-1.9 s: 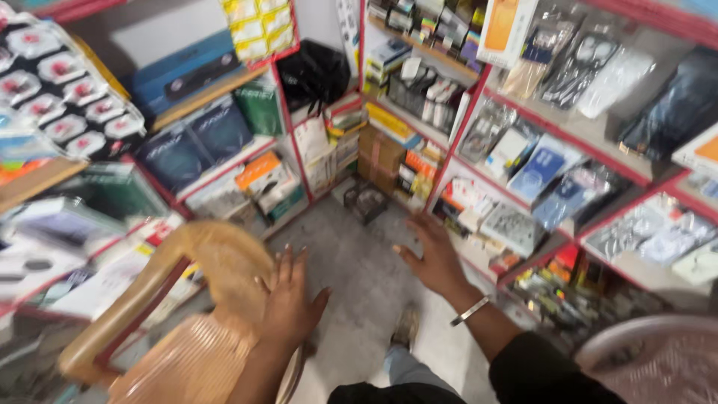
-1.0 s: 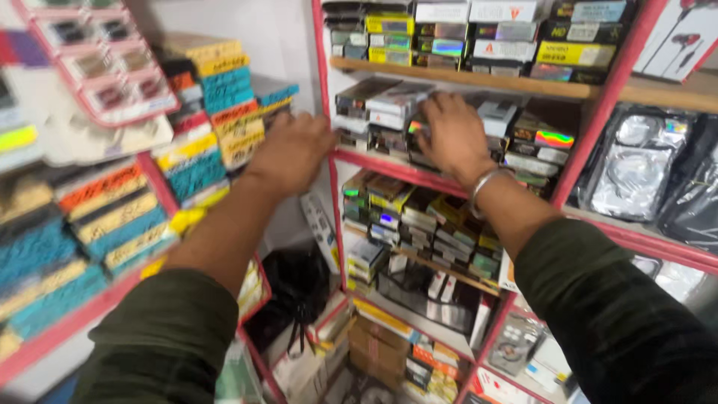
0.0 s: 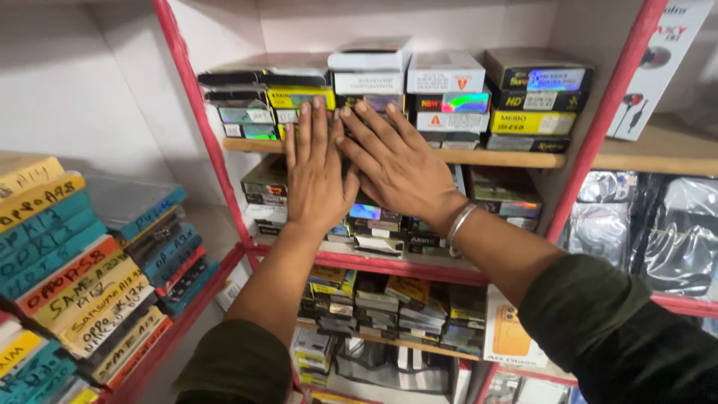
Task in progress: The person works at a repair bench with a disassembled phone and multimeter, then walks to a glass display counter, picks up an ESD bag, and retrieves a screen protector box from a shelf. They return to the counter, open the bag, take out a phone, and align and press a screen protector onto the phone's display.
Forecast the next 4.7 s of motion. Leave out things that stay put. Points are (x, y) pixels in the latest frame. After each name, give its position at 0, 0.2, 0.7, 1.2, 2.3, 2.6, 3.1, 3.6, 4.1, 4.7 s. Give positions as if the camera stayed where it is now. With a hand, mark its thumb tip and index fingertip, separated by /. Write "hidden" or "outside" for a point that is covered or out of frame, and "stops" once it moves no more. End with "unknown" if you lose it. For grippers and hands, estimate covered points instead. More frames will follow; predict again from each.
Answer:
left hand: (356, 164)/(333, 112) (352, 170)/(333, 122) (351, 177)/(332, 143) (344, 177)/(331, 144) (342, 177)/(331, 145) (343, 177)/(331, 145) (344, 177)/(330, 143) (348, 177)/(331, 142) (341, 172)/(331, 143) (342, 172)/(331, 145)
right hand: (336, 163)/(313, 114) (334, 169)/(318, 125) (326, 171)/(312, 113) (322, 163)/(306, 109) (327, 161)/(306, 109) (333, 164)/(314, 116) (336, 168)/(318, 118) (409, 136)/(395, 111) (454, 117)/(446, 88) (449, 148)/(445, 108)

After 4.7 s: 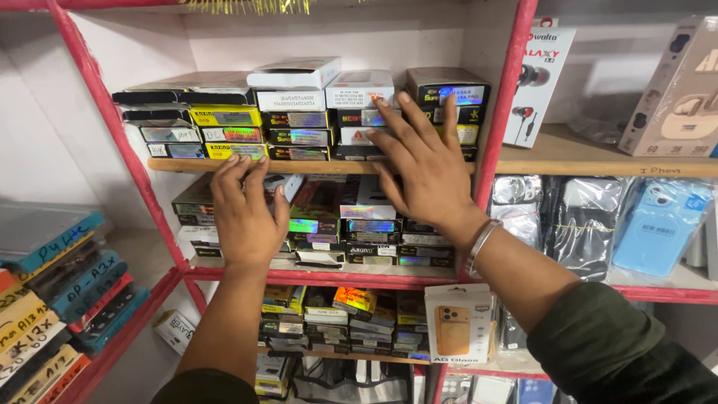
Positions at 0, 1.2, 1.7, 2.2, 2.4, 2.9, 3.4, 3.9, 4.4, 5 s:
right hand: (374, 160)/(367, 122) (413, 138)/(394, 122) (448, 76)/(453, 65) (446, 86)/(470, 63) (421, 111)/(433, 99) (413, 200)/(429, 189) (421, 197)/(450, 196) (423, 200)/(452, 199) (422, 200)/(455, 200) (421, 202)/(449, 201)

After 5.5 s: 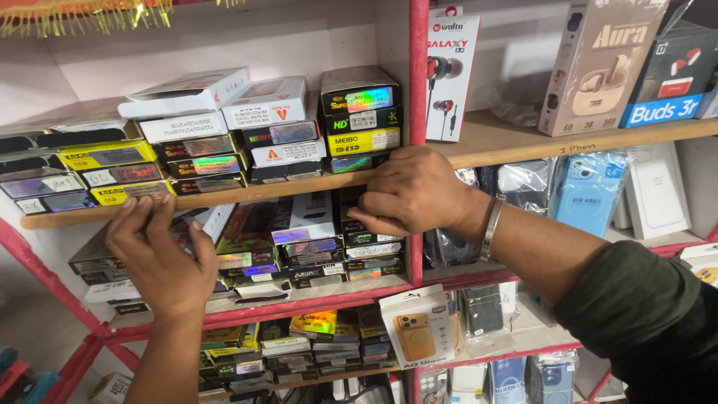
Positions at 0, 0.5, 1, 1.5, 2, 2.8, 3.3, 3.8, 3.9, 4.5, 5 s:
left hand: (191, 224)/(167, 200) (190, 224)/(167, 196) (184, 223)/(165, 195) (191, 228)/(166, 193) (298, 185)/(276, 124) (284, 209)/(283, 165) (278, 186)/(285, 165) (290, 191)/(285, 163) (292, 190)/(288, 161) (288, 201)/(288, 167) (290, 205)/(290, 167)

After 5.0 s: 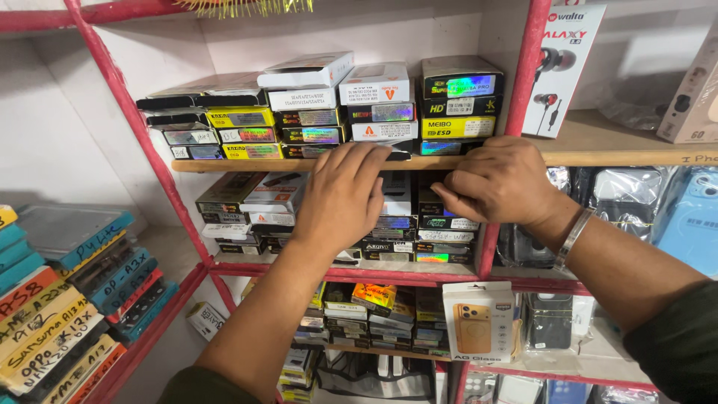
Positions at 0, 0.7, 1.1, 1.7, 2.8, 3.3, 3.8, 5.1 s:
plain white screen protector box: (305, 71) (305, 71) (305, 71) (305, 71) (305, 71) (305, 71) (305, 71) (320, 69)
left hand: (379, 182)/(386, 147) (394, 179)/(390, 150) (390, 161)/(397, 143) (383, 143)/(376, 142) (308, 184)/(310, 149) (321, 190)/(325, 150) (309, 185)/(310, 140) (284, 74)/(290, 69)

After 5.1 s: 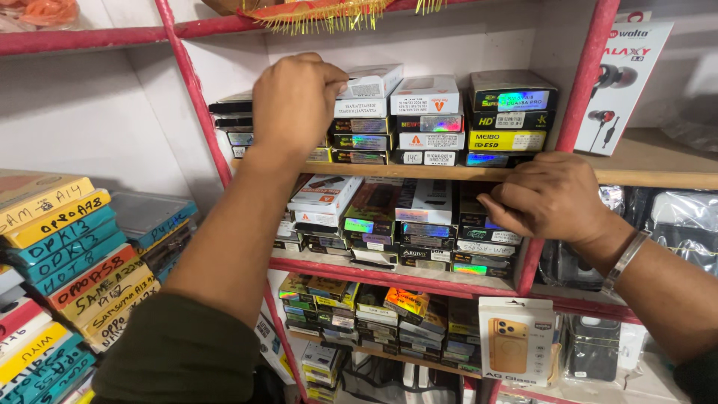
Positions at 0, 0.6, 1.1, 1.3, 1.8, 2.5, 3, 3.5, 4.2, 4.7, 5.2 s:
white paper sleeve: hidden hidden hidden hidden hidden hidden (302, 132) (288, 362) outside hidden hidden
left hand: (337, 84)/(343, 80) (338, 82)/(341, 81) (339, 83)/(343, 83) (343, 102)/(338, 95) (340, 98)/(346, 90) (340, 96)/(339, 91) (270, 148)/(259, 139) (245, 338)/(240, 315) outside unknown
right hand: (485, 197)/(514, 203) (485, 198)/(514, 203) (485, 197)/(512, 203) (485, 198)/(514, 203) (485, 199)/(511, 203) (486, 199)/(511, 202) (488, 199)/(516, 203) (378, 351)/(368, 309) outside unknown

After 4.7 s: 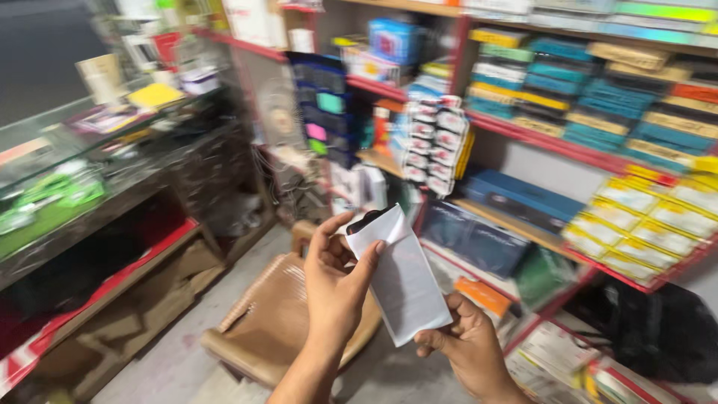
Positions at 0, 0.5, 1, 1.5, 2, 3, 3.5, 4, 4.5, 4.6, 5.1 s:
white paper sleeve: (401, 277) outside outside outside outside outside outside outside outside stops
black and orange ESD screen protector: (366, 221) outside outside outside outside outside outside outside outside outside outside
left hand: (379, 247)/(353, 216) outside outside outside outside outside outside outside outside outside outside
right hand: (422, 333)/(427, 302) (97, 353)/(100, 300) outside outside outside outside outside outside outside outside outside

